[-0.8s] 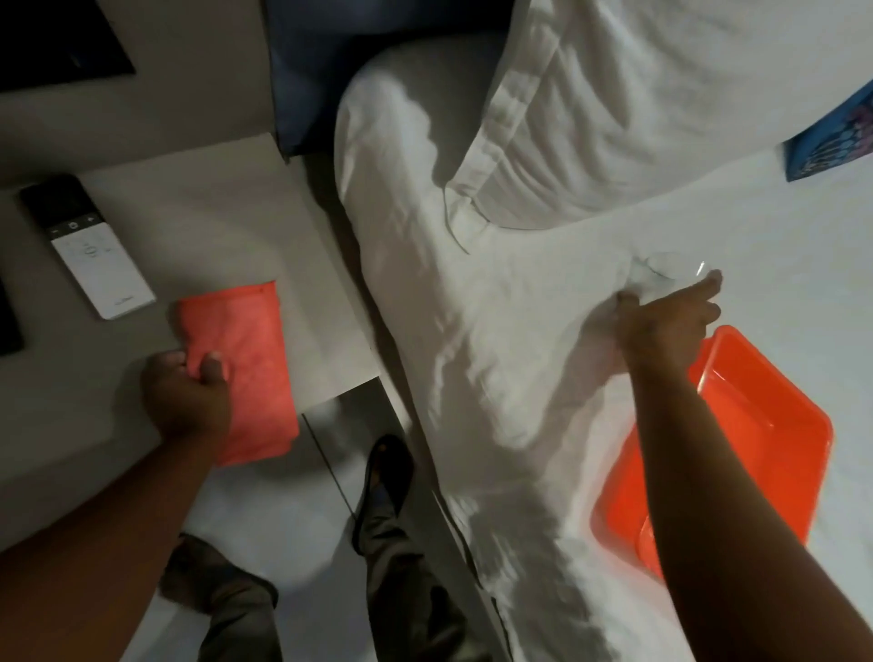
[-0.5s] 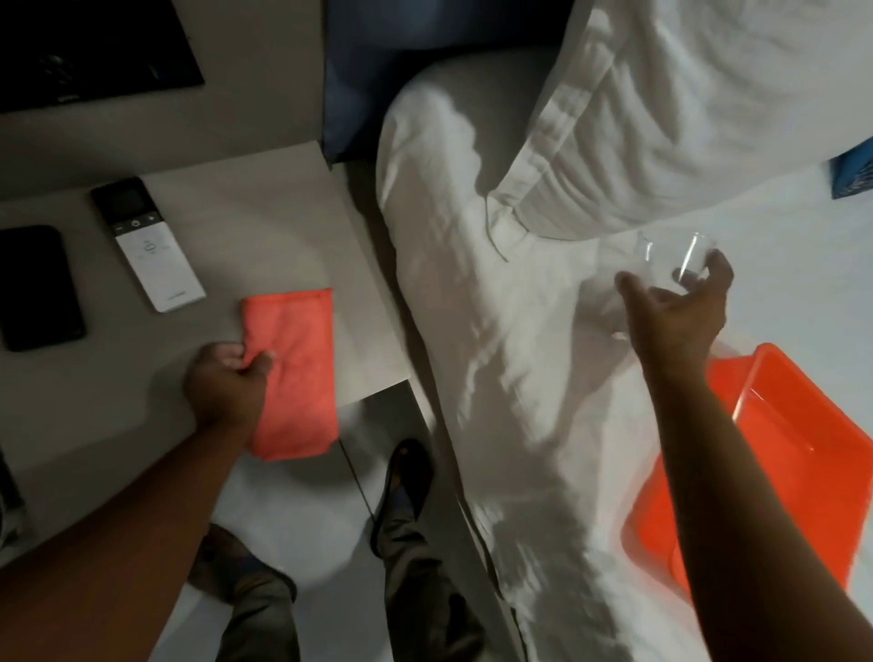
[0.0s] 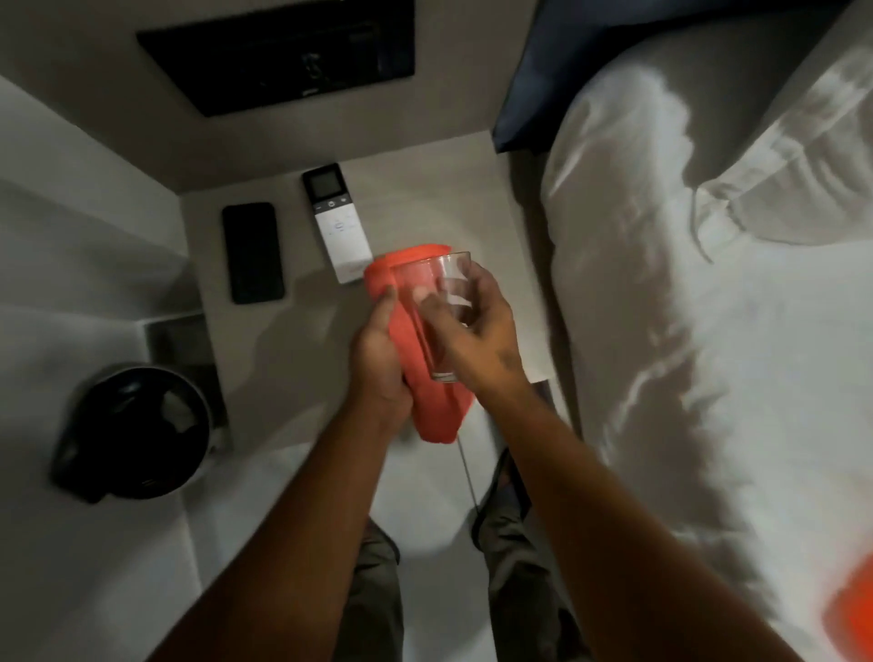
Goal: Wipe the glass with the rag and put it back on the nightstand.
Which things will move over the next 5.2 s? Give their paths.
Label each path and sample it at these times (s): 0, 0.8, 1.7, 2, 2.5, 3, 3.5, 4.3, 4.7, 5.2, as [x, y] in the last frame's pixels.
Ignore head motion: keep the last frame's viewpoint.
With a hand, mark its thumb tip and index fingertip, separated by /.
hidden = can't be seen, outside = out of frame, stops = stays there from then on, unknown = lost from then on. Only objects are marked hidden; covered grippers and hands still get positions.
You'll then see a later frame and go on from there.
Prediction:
clear drinking glass: [447, 311] [453, 286] [469, 329] [482, 285] [476, 293] [464, 218] [429, 174] [414, 183] stops
orange-red rag: [416, 334] [399, 255] [447, 270] [442, 321] [431, 333] [431, 349] [432, 346] [410, 337] [529, 250] outside
left hand: [395, 295]/[429, 299] [393, 260]/[423, 260] [424, 275]/[447, 267] [417, 319]/[464, 318] [411, 327]/[451, 338] [417, 327]/[413, 324] [420, 331]/[412, 325] [389, 332]/[397, 316] [466, 198]/[464, 166] outside
right hand: [407, 297]/[446, 260] [425, 266]/[466, 250] [432, 318]/[463, 289] [447, 305]/[478, 268] [431, 322]/[473, 273] [425, 246]/[465, 195] [395, 205]/[433, 155] [417, 373]/[430, 353] [577, 291]/[566, 261] outside

